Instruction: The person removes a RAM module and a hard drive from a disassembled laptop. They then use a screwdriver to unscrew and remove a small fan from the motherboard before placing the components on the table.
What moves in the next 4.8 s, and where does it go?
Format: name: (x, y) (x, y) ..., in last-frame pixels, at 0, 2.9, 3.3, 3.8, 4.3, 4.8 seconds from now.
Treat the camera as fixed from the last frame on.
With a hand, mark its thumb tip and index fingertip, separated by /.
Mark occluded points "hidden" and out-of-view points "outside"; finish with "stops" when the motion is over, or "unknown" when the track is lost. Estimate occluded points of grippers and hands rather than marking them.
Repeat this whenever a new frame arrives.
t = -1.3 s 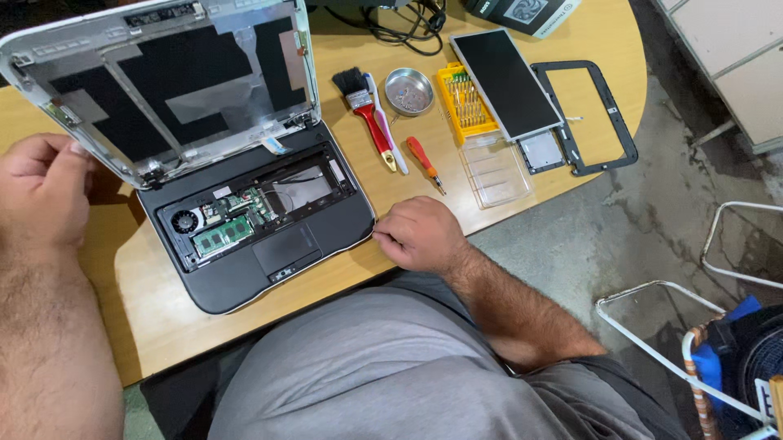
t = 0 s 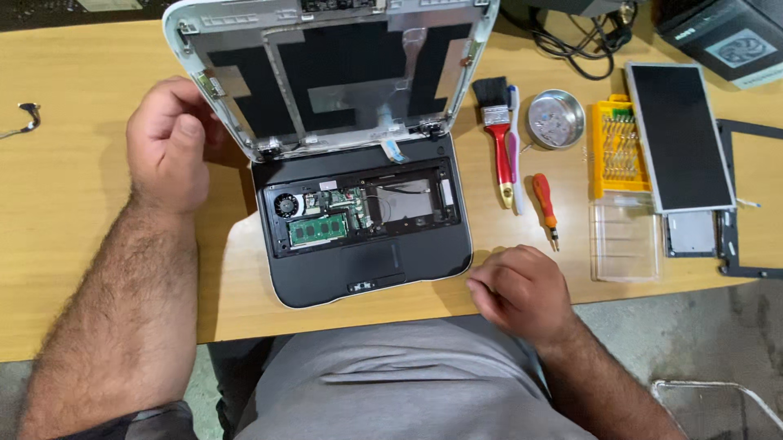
LCD screen panel: (680, 136) outside (744, 162) stops
right hand: (470, 277)/(476, 283) outside (769, 238)/(775, 224) (694, 174)/(714, 161) (722, 179)/(737, 169) (709, 177)/(719, 171)

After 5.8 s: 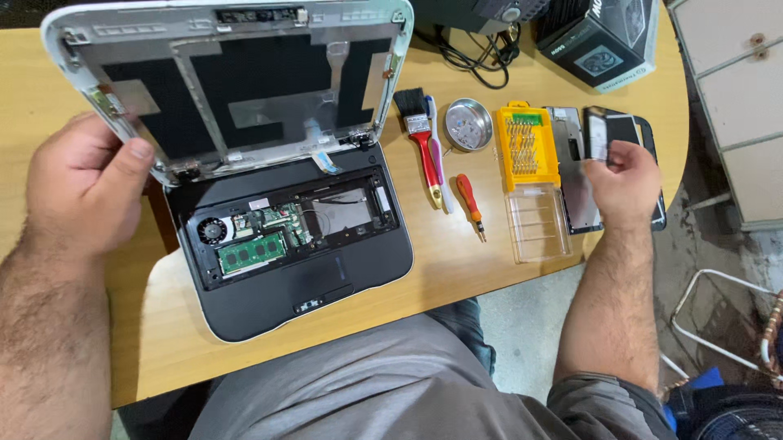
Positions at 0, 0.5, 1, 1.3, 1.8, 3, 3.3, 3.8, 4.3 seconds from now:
hard drive in black caddy: (596, 137) (394, 253) (184, 266) (208, 253) (30, 200) (36, 193) stops
red and orange screwdriver: (470, 203) (470, 203) (470, 203) (470, 203) hidden (469, 189) (457, 192) (346, 218) (346, 223)
left hand: (144, 139)/(141, 150) (150, 136)/(145, 148) (108, 140)/(69, 171) (226, 301)/(189, 246) (86, 239)/(26, 203) (242, 223)/(245, 208) (231, 246)/(252, 230) (234, 263)/(244, 257) (260, 265)/(263, 250)
right hand: (592, 163)/(611, 148) (438, 284)/(424, 234) (256, 283)/(227, 256) (255, 277)/(234, 248) (340, 197)/(333, 185) (470, 204)/(468, 165) (429, 205)/(435, 179) (315, 223)/(315, 209) (311, 221)/(307, 214)

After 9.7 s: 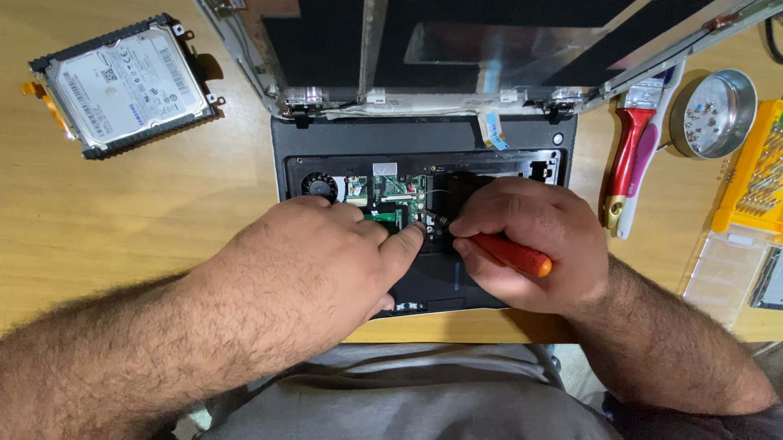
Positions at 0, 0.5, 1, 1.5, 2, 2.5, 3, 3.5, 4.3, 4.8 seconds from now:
left hand: (385, 303)/(400, 237) (384, 299)/(404, 233) (385, 304)/(394, 244) (386, 303)/(400, 240) (386, 298)/(412, 228) (386, 300)/(407, 231) (385, 299)/(401, 236) (386, 301)/(399, 239) (386, 300)/(407, 218) (386, 296)/(410, 218)

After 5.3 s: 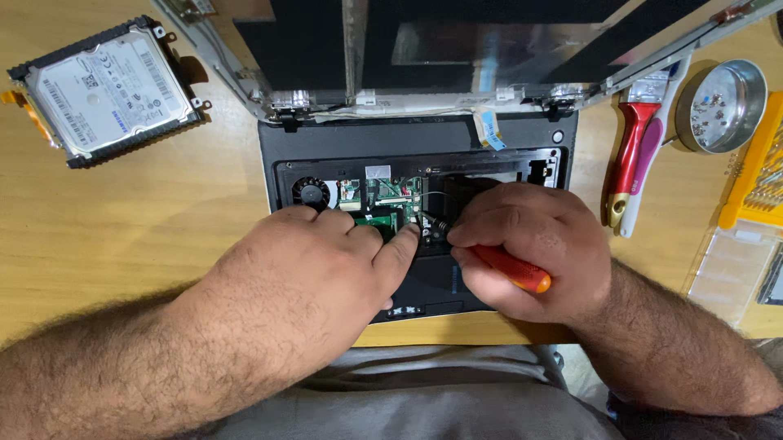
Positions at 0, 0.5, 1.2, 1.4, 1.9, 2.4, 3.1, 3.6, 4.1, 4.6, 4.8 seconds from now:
red and orange screwdriver: (494, 259) (490, 260) (492, 261) (495, 261) (509, 264) (509, 263) (506, 259) (499, 261) stops
left hand: (346, 282)/(404, 233) (362, 283)/(405, 225) (371, 284)/(409, 222) (374, 286)/(411, 223) (372, 294)/(416, 245) (386, 293)/(416, 227) (380, 296)/(424, 241) (401, 312)/(417, 229) (410, 318)/(419, 223) (414, 315)/(419, 220) (420, 310)/(421, 218)

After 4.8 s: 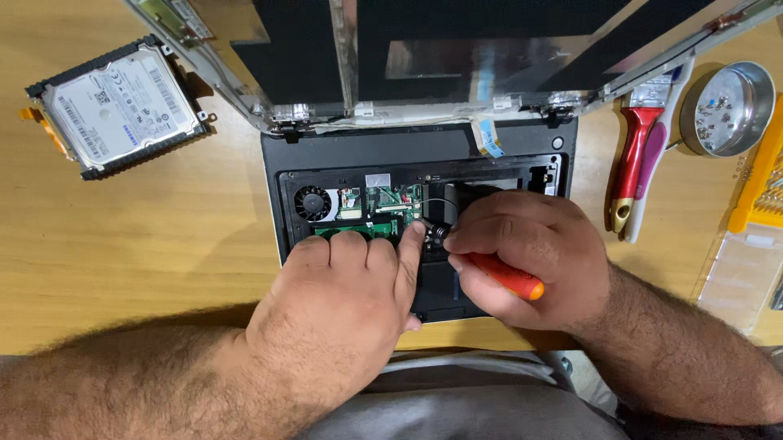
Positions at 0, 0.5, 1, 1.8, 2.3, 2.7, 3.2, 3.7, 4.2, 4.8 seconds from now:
red and orange screwdriver: (488, 265) (497, 266) (493, 267) (490, 267) (497, 267) (505, 265) (491, 253) (460, 243) (450, 238) (444, 234)
left hand: (416, 314)/(415, 223) (397, 305)/(408, 241) (407, 304)/(412, 232) (416, 311)/(413, 228) (414, 315)/(415, 224) (370, 295)/(405, 260) (371, 287)/(412, 238) (372, 281)/(415, 234) (402, 290)/(407, 235) (404, 294)/(411, 237)
right hand: (453, 258)/(451, 248) (458, 258)/(457, 247) (457, 261)/(452, 249) (455, 260)/(452, 248) (459, 259)/(460, 247) (480, 269)/(467, 248) (504, 246)/(487, 239) (482, 263)/(473, 240) (492, 240)/(469, 237) (490, 232)/(463, 236)

